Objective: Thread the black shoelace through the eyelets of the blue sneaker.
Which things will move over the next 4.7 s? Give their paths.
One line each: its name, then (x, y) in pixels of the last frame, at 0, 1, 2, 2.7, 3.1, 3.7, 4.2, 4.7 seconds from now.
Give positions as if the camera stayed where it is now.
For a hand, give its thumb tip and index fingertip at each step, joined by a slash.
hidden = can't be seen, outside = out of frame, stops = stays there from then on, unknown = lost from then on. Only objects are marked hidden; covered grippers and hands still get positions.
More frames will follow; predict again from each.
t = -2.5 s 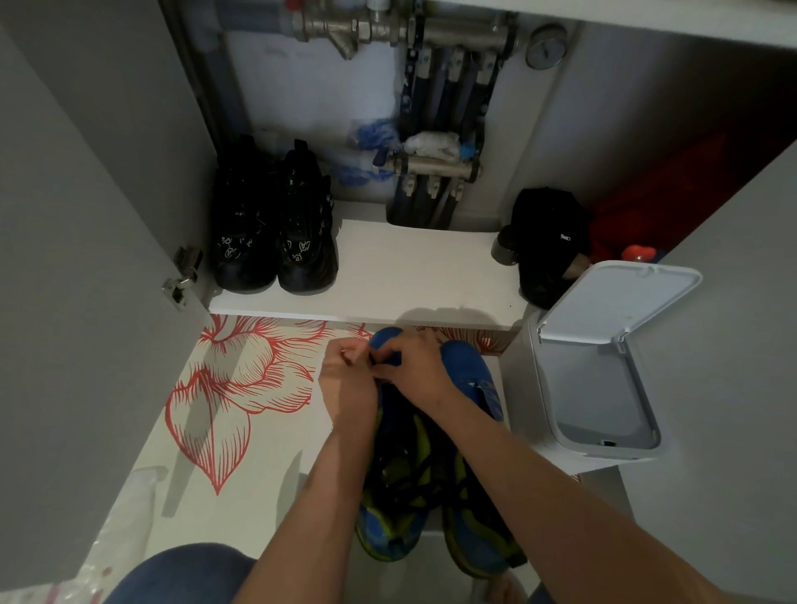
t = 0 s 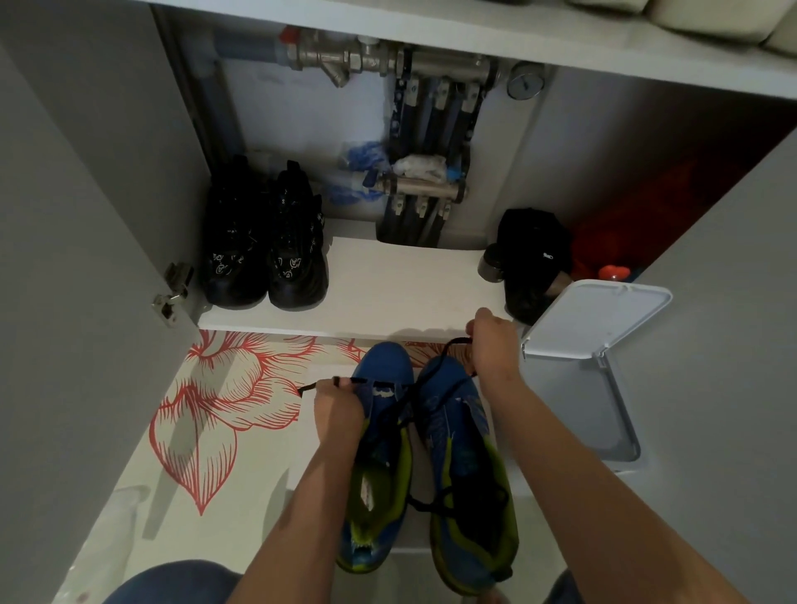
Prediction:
black shoelace: (417, 380) (382, 392) (372, 391) (371, 391) (369, 392) (371, 390) (377, 400) (375, 400)
blue sneaker with green lining: (377, 455) (376, 458) (375, 461) (374, 463) (374, 462) (375, 463) (384, 470) (381, 473)
left hand: (343, 382)/(342, 387) (358, 382)/(351, 389) (351, 385)/(353, 373) (338, 390)/(337, 388) (319, 397)/(313, 398) (345, 382)/(345, 391) (334, 391)/(326, 396) (324, 366)/(334, 359)
right hand: (480, 316)/(465, 331) (390, 396)/(402, 379) (407, 382)/(399, 389) (402, 383)/(397, 390) (411, 381)/(398, 385) (385, 400)/(397, 385) (395, 409)/(404, 392) (395, 368)/(404, 372)

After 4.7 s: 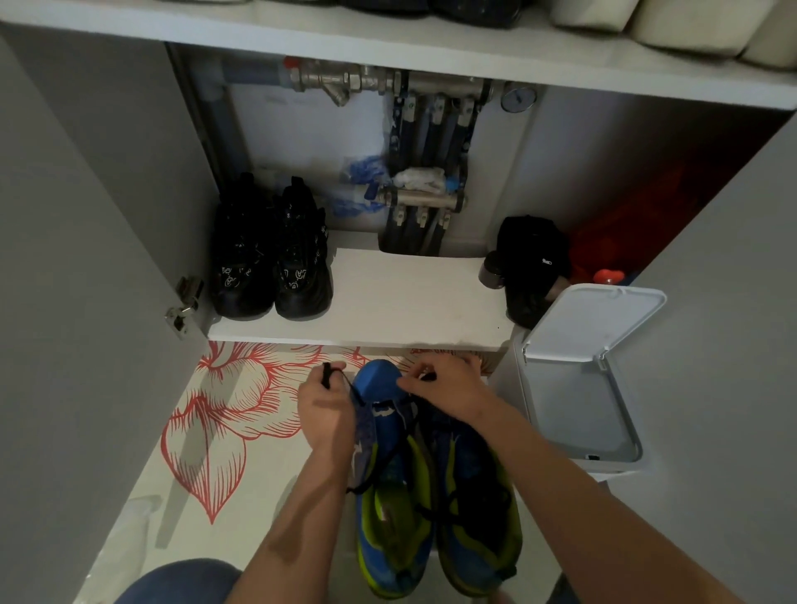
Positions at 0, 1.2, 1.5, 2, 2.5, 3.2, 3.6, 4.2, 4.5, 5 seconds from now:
black shoelace: (380, 405) (353, 401) (374, 378) (384, 366) (388, 367) (379, 409) (366, 408) (370, 406) (374, 406) (359, 394)
left hand: (330, 372)/(340, 366) (338, 301)/(357, 290) (363, 321)/(367, 328) (374, 337)/(371, 328) (387, 340)/(370, 334) (371, 417)/(357, 418) (357, 417)/(355, 417) (344, 400)/(331, 403) (356, 403)/(347, 404) (330, 358)/(337, 359)
right hand: (399, 374)/(407, 377) (343, 470)/(348, 466) (395, 330)/(390, 335) (370, 342)/(374, 344) (385, 336)/(379, 337) (389, 409)/(386, 411) (382, 407)/(376, 406) (386, 390)/(380, 396) (390, 377)/(380, 380) (364, 405)/(367, 407)

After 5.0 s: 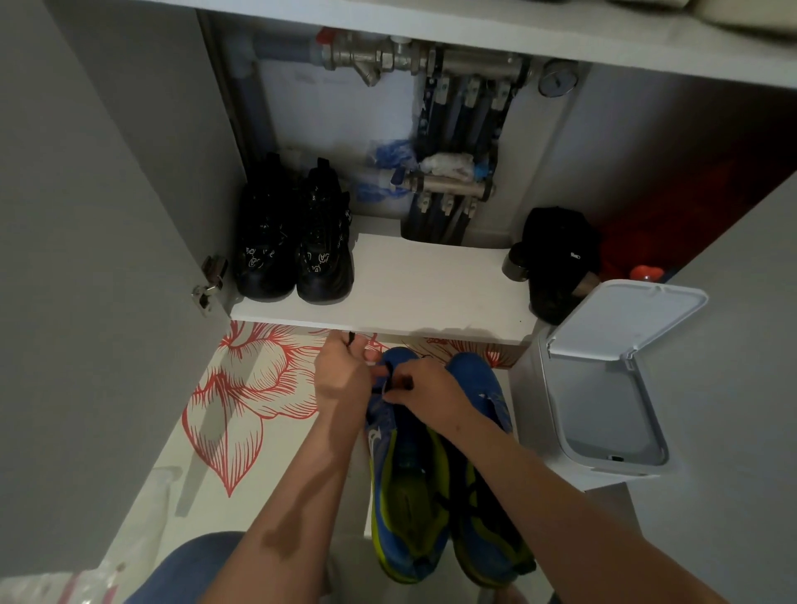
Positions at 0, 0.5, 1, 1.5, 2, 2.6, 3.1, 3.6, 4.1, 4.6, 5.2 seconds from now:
black shoelace: (380, 380) (394, 345) (374, 350) (366, 358) (370, 358) (377, 353) (376, 381) stops
left hand: (353, 343)/(360, 344) (382, 387)/(379, 383) (334, 318)/(347, 317) (339, 331)/(346, 309) (373, 381)/(374, 383) (398, 396)/(378, 388) (360, 363)/(361, 375) (389, 403)/(381, 403) (373, 397)/(373, 404) (375, 392)/(377, 400) (372, 395)/(366, 400)
right hand: (385, 392)/(387, 393) (419, 291)/(410, 293) (410, 325)/(407, 327) (379, 361)/(375, 362) (381, 322)/(373, 322) (385, 327)/(377, 321) (411, 378)/(418, 386) (428, 374)/(410, 373) (405, 397)/(404, 391) (404, 383)/(407, 389) (400, 393)/(400, 390)

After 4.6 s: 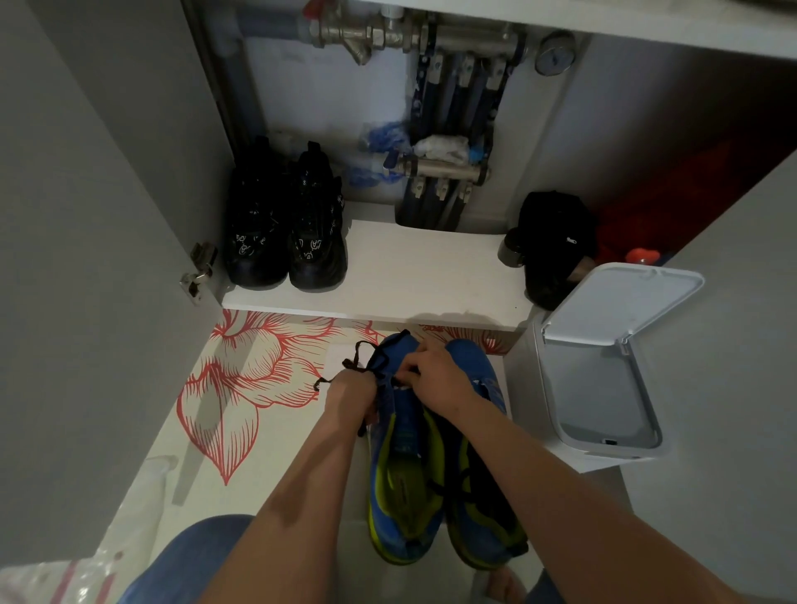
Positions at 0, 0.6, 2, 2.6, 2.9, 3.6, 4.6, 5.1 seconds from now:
right hand: (398, 370)/(401, 376) (394, 380)/(394, 377) (399, 379)/(403, 385) (397, 387)/(394, 378) (396, 385)/(394, 380) (393, 385)/(390, 377) (390, 381)/(389, 374) (407, 368)/(402, 366)

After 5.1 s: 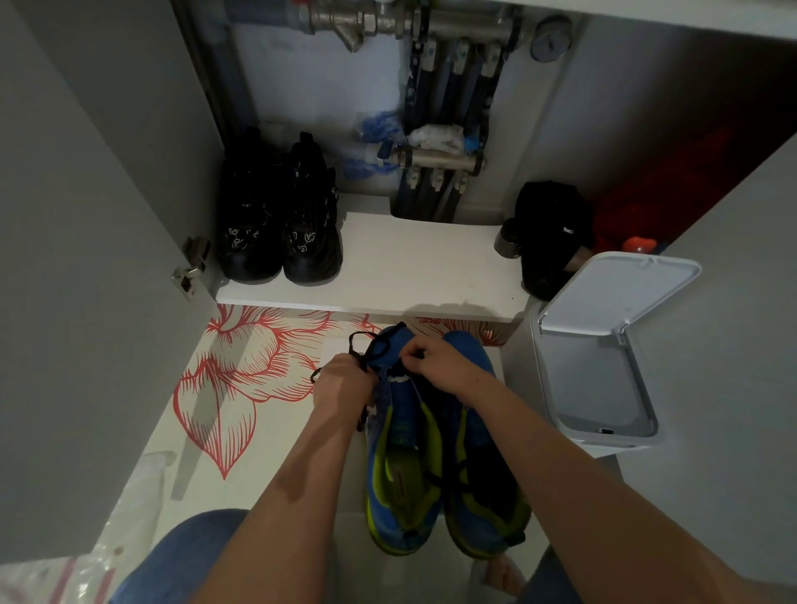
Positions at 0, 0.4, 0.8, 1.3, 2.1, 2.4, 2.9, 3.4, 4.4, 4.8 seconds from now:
black shoelace: (369, 354) (373, 355) (374, 359) (393, 360) (377, 359) (397, 359) (379, 368) (411, 368) (448, 325) (450, 296)
right hand: (403, 360)/(398, 358) (403, 349)/(399, 353) (392, 348)/(388, 365) (421, 311)/(416, 326) (400, 363)/(399, 366) (431, 324)/(424, 313) (393, 369)/(395, 368) (423, 298)/(421, 313) (440, 263)/(438, 272) (455, 232)/(455, 234)

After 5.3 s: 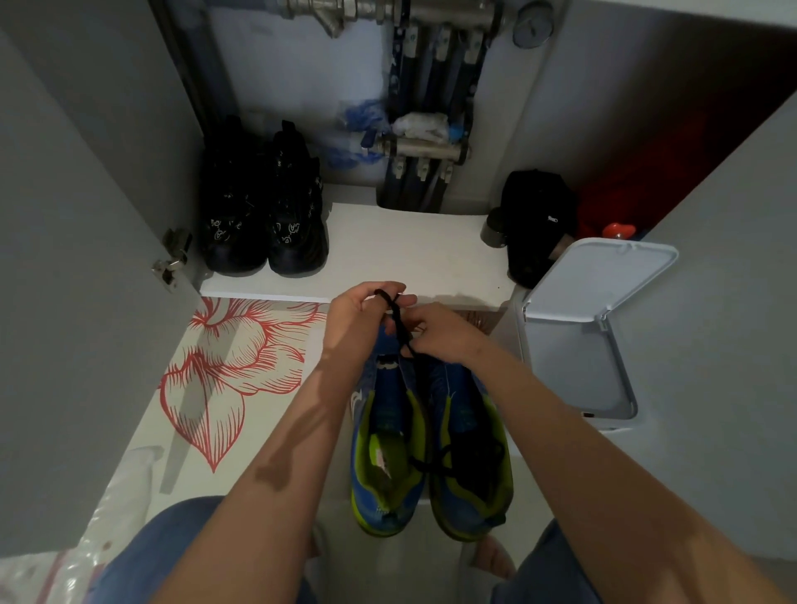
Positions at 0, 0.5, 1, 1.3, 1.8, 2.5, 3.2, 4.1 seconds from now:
black shoelace: (398, 318) (406, 329) (426, 315) (429, 319) (427, 328) (416, 331) stops
left hand: (388, 290)/(400, 287) (393, 340)/(398, 334) (425, 303)/(419, 291) (410, 305)/(413, 298) (409, 333)/(411, 332) (405, 331)/(411, 321) (403, 331)/(408, 329) (401, 336)/(405, 332)
right hand: (405, 348)/(393, 340) (406, 330)/(411, 329) (423, 333)/(413, 328) (424, 344)/(419, 331) (421, 336)/(423, 335) (424, 343)/(420, 346) (439, 312)/(431, 309) (421, 337)/(422, 343)

